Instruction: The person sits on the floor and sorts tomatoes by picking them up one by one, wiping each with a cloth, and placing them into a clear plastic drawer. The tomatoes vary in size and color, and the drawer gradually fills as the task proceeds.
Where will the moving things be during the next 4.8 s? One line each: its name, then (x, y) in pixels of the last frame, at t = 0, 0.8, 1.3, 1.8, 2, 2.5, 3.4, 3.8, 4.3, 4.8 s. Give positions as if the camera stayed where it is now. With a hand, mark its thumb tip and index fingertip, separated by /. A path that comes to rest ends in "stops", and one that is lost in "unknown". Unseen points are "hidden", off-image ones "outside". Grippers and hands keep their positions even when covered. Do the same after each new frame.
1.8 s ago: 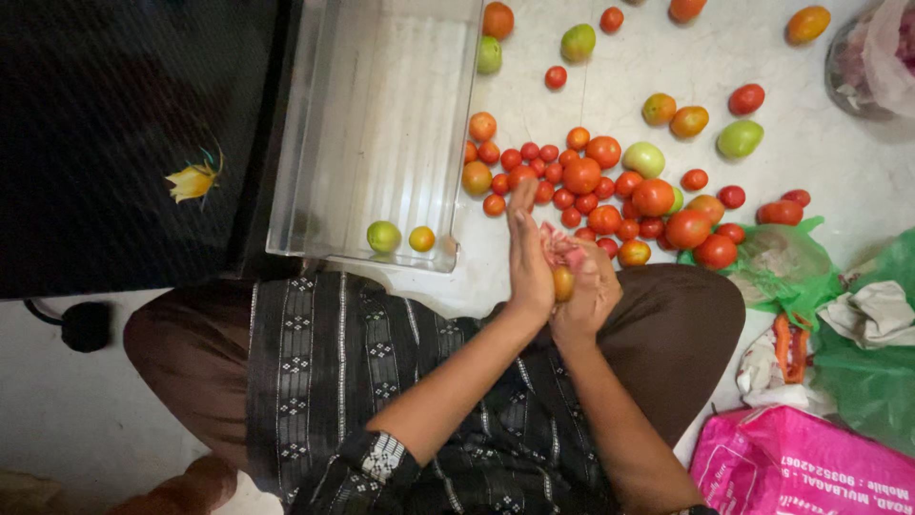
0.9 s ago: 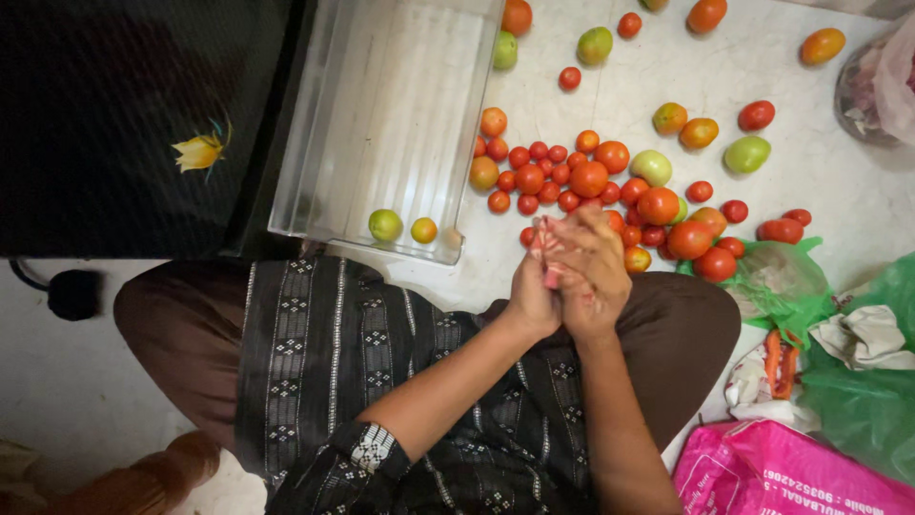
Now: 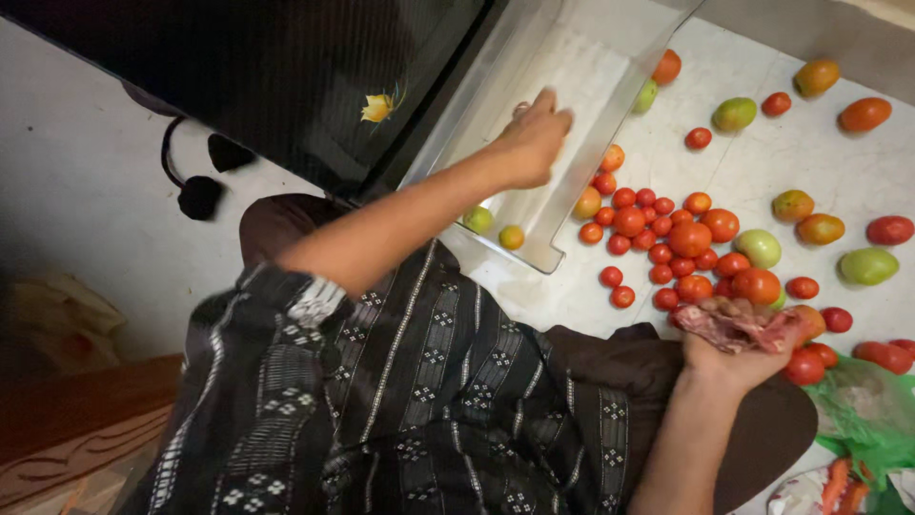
red patterned cloth: (736, 329) (780, 318) (783, 320) (703, 270) (694, 265) (706, 282) (706, 304) (706, 313) (704, 320) (761, 316)
round red-orange tomato: (689, 239) (689, 239) hidden hidden hidden (688, 299) (705, 290) (649, 124) (506, 196) (506, 202)
left hand: (546, 163)/(567, 133) (596, 175)/(604, 166) (686, 232)/(697, 214) (680, 266)/(703, 245) (669, 258)/(685, 247) (680, 271)/(699, 251) (727, 307)/(734, 254) (674, 153)/(634, 106) (513, 208)/(516, 177) (531, 160)/(537, 154)
right hand: (807, 315)/(771, 326) (837, 344)/(826, 301) (852, 345)/(833, 303) (714, 270)/(735, 239) (708, 271)/(705, 243) (755, 297)/(730, 249) (698, 283)/(703, 269) (767, 299)/(722, 310) (765, 294)/(727, 308) (827, 321)/(808, 279)

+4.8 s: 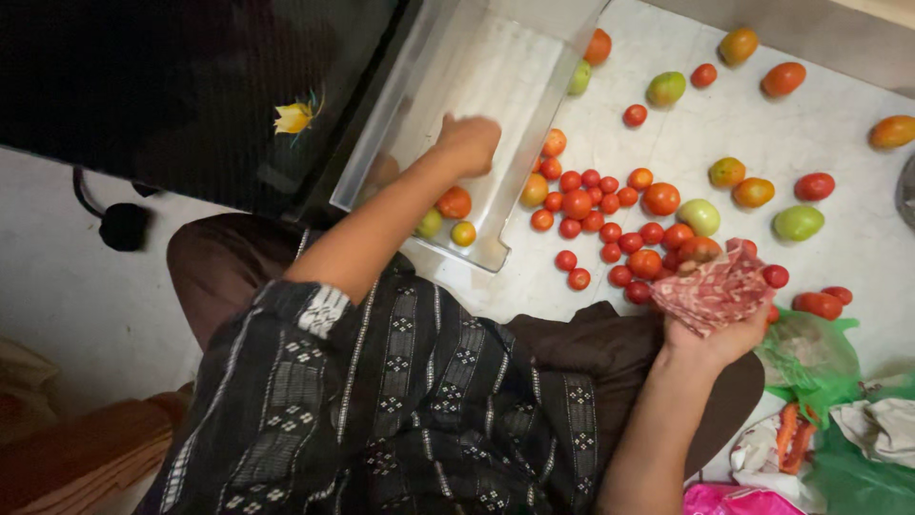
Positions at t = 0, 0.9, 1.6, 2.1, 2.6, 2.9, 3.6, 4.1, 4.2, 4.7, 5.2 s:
red patterned cloth: (712, 290) (706, 286) (675, 250) (650, 294) (648, 301) (663, 294) (698, 295) (681, 293) (677, 295) stops
yellow-orange tomato: (533, 189) hidden (648, 280) (640, 279) (636, 293) (636, 294) (498, 114) (496, 192) (486, 206) hidden hidden
left hand: (481, 157)/(486, 150) (557, 222)/(563, 212) (642, 301)/(669, 257) (623, 262)/(620, 265) (601, 256)/(631, 249) (632, 263)/(643, 237) (513, 119)/(503, 109) (490, 201)/(491, 185) (489, 203)/(473, 196) (475, 240)/(486, 212) (440, 235)/(480, 199)
right hand: (771, 288)/(751, 250) (761, 285)/(738, 248) (695, 279)/(676, 247) (699, 263)/(658, 227) (722, 273)/(669, 287) (737, 278)/(680, 301) (755, 277)/(725, 305) (737, 264)/(709, 288) (736, 261)/(708, 289) (730, 265)/(704, 284) (725, 267)/(702, 286)

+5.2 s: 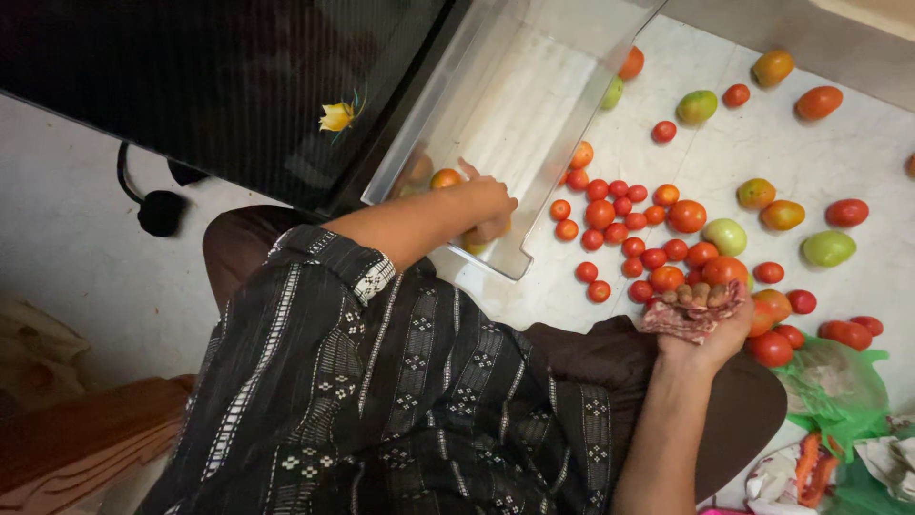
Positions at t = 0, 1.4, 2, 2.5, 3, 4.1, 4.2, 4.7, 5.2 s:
red patterned cloth: (692, 315) (732, 290) (678, 281) (675, 317) (689, 298) (710, 292) (651, 265) (688, 282) (740, 299)
large orange tomato: (723, 273) (754, 263) (669, 297) (654, 306) (652, 300) (646, 288) (644, 286) (636, 272) (654, 285)
left hand: (460, 238)/(501, 206) (639, 288)/(656, 257) (662, 258)/(659, 218) (623, 237)/(644, 218) (631, 248)/(669, 252) (615, 247)/(662, 264) (628, 253)/(654, 260) (598, 236)/(646, 252) (678, 305)/(670, 266)
right hand: (747, 287)/(722, 305) (739, 273)/(769, 251) (707, 290)/(667, 271) (710, 269)/(676, 273) (747, 280)/(703, 292) (773, 287)/(730, 269) (674, 261)/(660, 246) (732, 281)/(705, 252) (808, 319)/(753, 299)

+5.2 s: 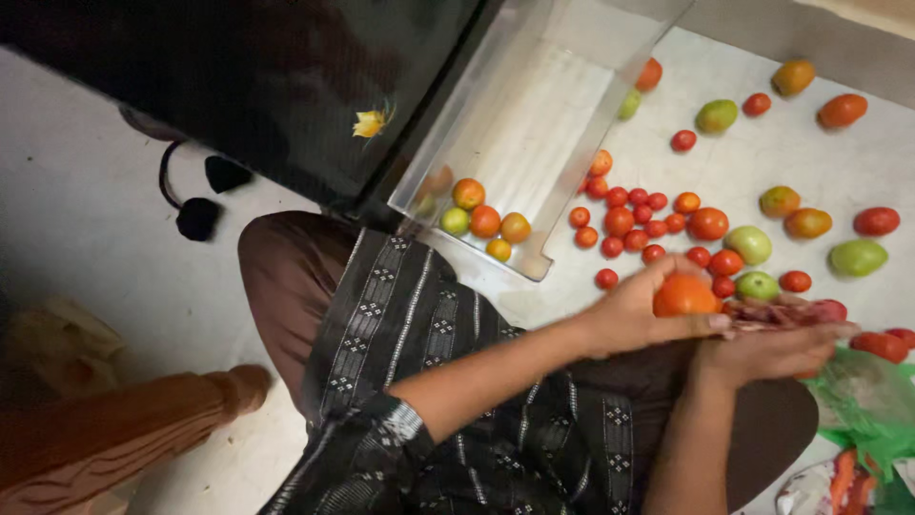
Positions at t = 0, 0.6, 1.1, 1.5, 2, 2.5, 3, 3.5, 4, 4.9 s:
red patterned cloth: (775, 315) (744, 326) (890, 383) (864, 350) (834, 317) (679, 305) (684, 289) (641, 275) (760, 318) outside
large orange tomato: (685, 299) (585, 252) (521, 223) (480, 203) stops
large red-orange tomato: (790, 323) (790, 323) (790, 323) (790, 323) (813, 306) (680, 293) (658, 289) (625, 241) (584, 181) (510, 239)
left hand: (710, 320)/(702, 280) (483, 230)/(485, 225) (517, 217)/(527, 185) (636, 284)/(652, 250) (670, 345)/(685, 329) (673, 325)/(691, 259) (660, 318)/(657, 258) (652, 298)/(635, 249) (583, 225)/(595, 162) (503, 237)/(521, 231)
right hand: (847, 337)/(789, 315) (814, 314)/(773, 309) outside (838, 322)/(874, 329) (793, 304)/(820, 299) (714, 263)/(666, 258) (720, 279)/(679, 285) (670, 284)/(634, 279) (846, 313)/(785, 332) outside

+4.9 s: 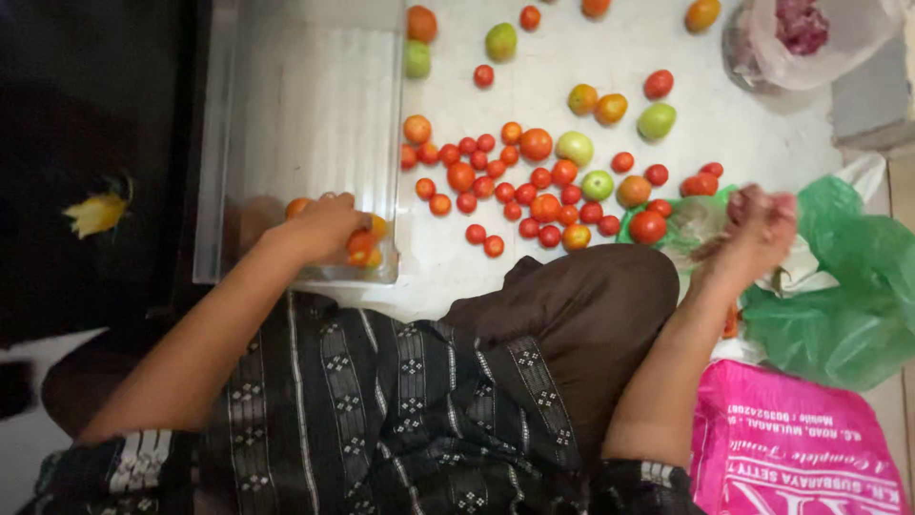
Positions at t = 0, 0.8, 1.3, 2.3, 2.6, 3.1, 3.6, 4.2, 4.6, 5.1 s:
red patterned cloth: (753, 212) (652, 201) (540, 251) (548, 189) (558, 200) (515, 193) (506, 220) (546, 226) (566, 230) (597, 219)
round red tomato: (648, 226) (576, 225) (525, 224) (514, 231) (490, 230) (499, 240) (506, 249) (523, 231) (385, 145) (372, 202)
left hand: (354, 246)/(369, 232) (472, 258)/(485, 221) (522, 255)/(509, 199) (514, 261)/(502, 214) (502, 247)/(480, 192) (511, 268)/(493, 215) (515, 275)/(506, 224) (511, 271)/(530, 241) (375, 160)/(384, 132) (364, 210)/(383, 192)
right hand: (764, 194)/(766, 200) (631, 223)/(670, 189) (536, 247)/(540, 201) (582, 185)/(558, 185) (583, 209)/(571, 167) (541, 205)/(520, 173) (533, 244)/(512, 209) (553, 212)/(529, 237) (601, 200)/(581, 211) (632, 193)/(611, 188)

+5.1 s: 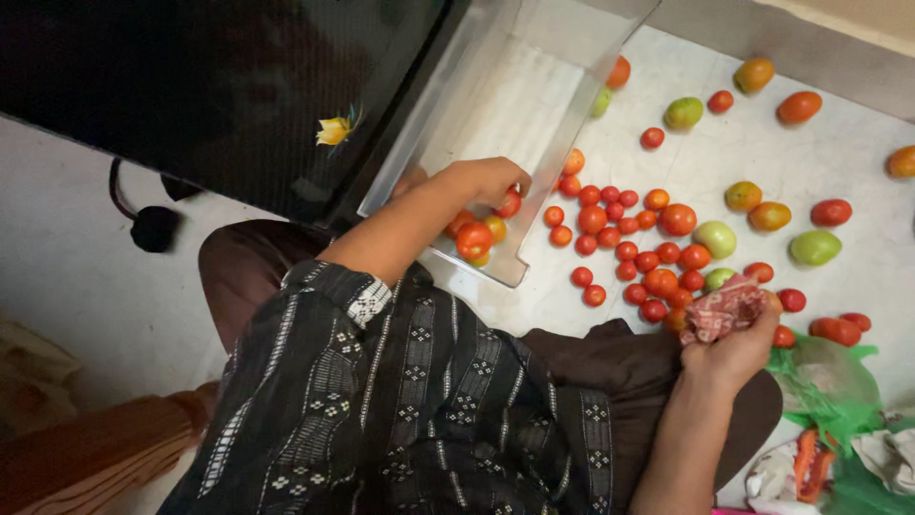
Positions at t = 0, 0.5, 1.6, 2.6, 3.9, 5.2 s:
red patterned cloth: (723, 309) outside (696, 291) (680, 284) (658, 273) (631, 336)
oblong red tomato: (835, 330) (835, 330) (717, 292) (656, 291) (642, 284) (643, 287)
left hand: (500, 206)/(522, 197) (497, 201)/(522, 184) (719, 332)/(731, 275) (659, 310)/(670, 270) (649, 304)/(648, 252) (634, 313)/(664, 294)
right hand: (776, 301)/(754, 286) outside (768, 287)/(732, 278) (705, 296)/(689, 258) (683, 281)/(666, 258) (666, 278)/(640, 288)

